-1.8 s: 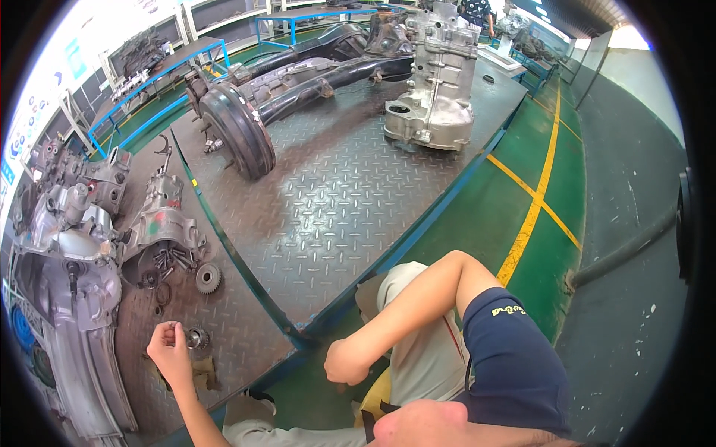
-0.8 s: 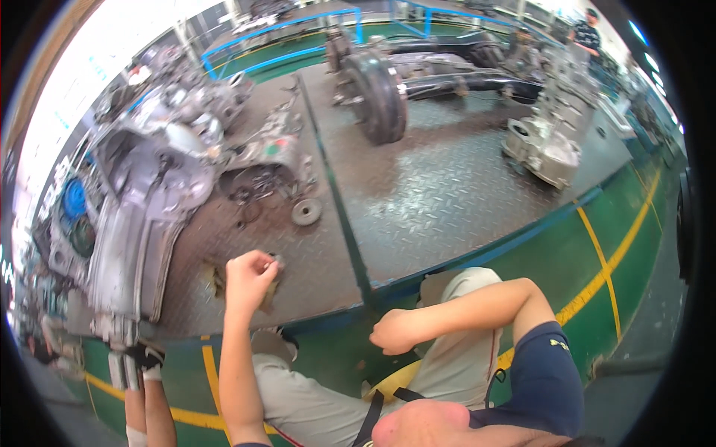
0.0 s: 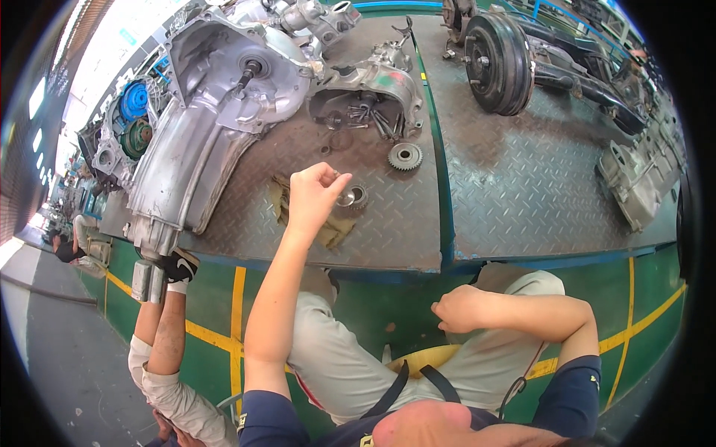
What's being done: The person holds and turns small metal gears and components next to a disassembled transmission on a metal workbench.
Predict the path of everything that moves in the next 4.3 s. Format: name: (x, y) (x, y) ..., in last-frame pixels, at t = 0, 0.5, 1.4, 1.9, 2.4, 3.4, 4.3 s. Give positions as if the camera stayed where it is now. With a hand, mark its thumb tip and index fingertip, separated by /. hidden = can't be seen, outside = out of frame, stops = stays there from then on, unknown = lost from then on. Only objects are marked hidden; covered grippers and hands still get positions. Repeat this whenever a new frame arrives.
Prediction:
long thin metal bolt: (345, 193) (346, 194) (349, 196) (366, 170) (343, 182) hidden hidden
left hand: (346, 176)/(336, 181) (362, 173)/(343, 178) (353, 207)/(349, 202) (367, 177)/(362, 174) (337, 176)/(331, 178) (355, 162)/(347, 166) (374, 197)/(367, 193)

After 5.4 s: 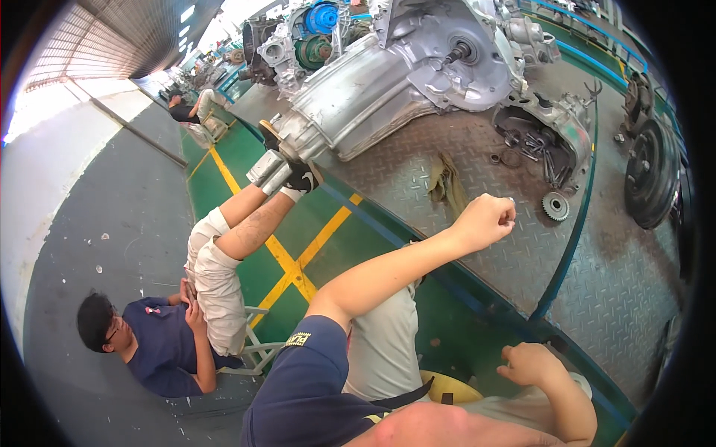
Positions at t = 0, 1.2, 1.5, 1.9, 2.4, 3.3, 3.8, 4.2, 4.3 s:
long thin metal bolt: (511, 202) (521, 192) (524, 189) (501, 195) (501, 197) (501, 201) (505, 200) (515, 178) (515, 178)
left hand: (511, 222)/(508, 218) (509, 217)/(508, 213) (523, 197)/(519, 193) (503, 185)/(496, 185) (513, 214)/(509, 209) (501, 185)/(491, 184) (512, 204)/(508, 199) (516, 181)/(512, 181) (513, 180)/(508, 180)

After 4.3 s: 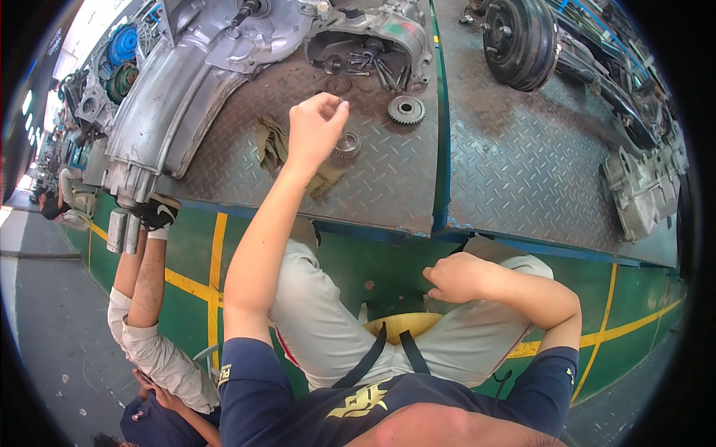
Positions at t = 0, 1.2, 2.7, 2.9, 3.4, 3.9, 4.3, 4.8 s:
long thin metal bolt: (347, 102) (351, 107) (341, 129) (340, 127) (351, 131) (337, 124) (343, 141) (362, 114)
left hand: (345, 106)/(341, 108) (355, 109)/(351, 108) (347, 104)/(337, 106) (338, 115)/(329, 116) (355, 134)/(344, 134) (335, 110)/(325, 114) (347, 145)/(336, 146) (367, 117)/(354, 119)

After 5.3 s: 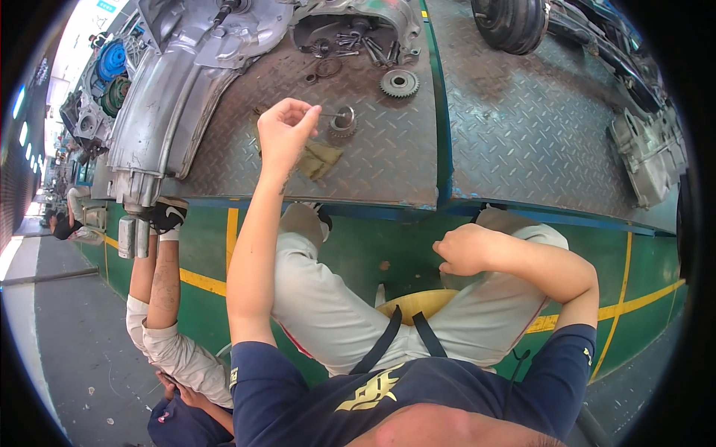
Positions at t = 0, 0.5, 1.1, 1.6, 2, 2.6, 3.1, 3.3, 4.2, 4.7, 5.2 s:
long thin metal bolt: (329, 114) (346, 115) (329, 111) (340, 108) (331, 105) (336, 118) hidden hidden hidden (329, 107) (338, 115)
left hand: (318, 108)/(314, 113) (347, 120)/(344, 114) (318, 105)/(316, 106) (347, 108)/(341, 109) (331, 81)/(324, 85) (329, 118)/(318, 122) (361, 98)/(348, 101) (348, 81)/(336, 85) (344, 101)/(330, 107) (329, 82)/(318, 89) (347, 115)/(331, 119)

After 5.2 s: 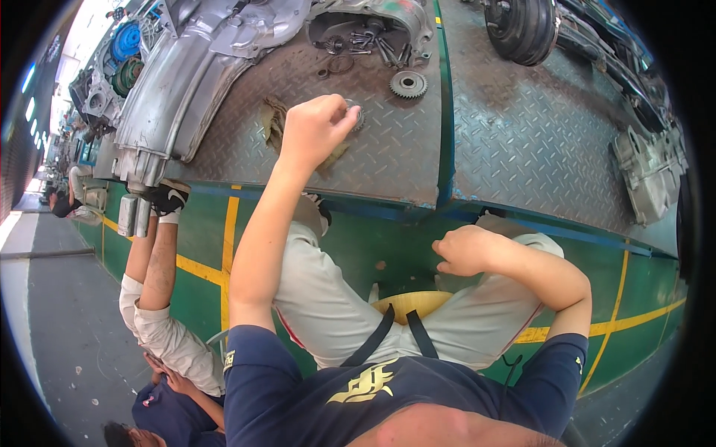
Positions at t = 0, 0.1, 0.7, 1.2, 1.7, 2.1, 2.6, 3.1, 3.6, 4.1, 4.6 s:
long thin metal bolt: (348, 110) (355, 109) (345, 108) (337, 108) (366, 86) (343, 100) (338, 107) (339, 106) (339, 105) (351, 102) (342, 103)
left hand: (356, 110)/(341, 113) (365, 109)/(348, 112) (363, 80)/(350, 83) (328, 103)/(325, 103) (366, 93)/(363, 87) (339, 85)/(335, 84) (339, 110)/(334, 108) (372, 85)/(362, 83) (328, 92)/(322, 97) (361, 103)/(347, 106) (344, 79)/(333, 84)

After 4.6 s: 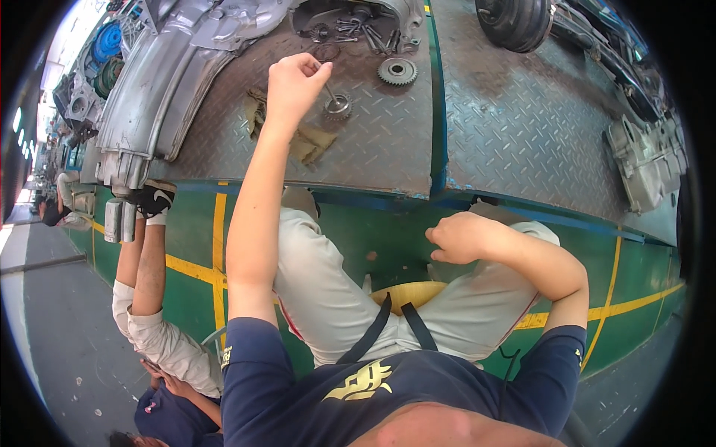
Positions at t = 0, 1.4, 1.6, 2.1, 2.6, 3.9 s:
long thin metal bolt: (330, 92) (326, 95) (332, 105) (354, 70) (329, 97) (329, 95)
left hand: (332, 67)/(320, 72) (318, 85)/(312, 88) (329, 111)/(326, 105) (355, 80)/(350, 75) (322, 93)/(316, 94) (323, 81)/(317, 81)

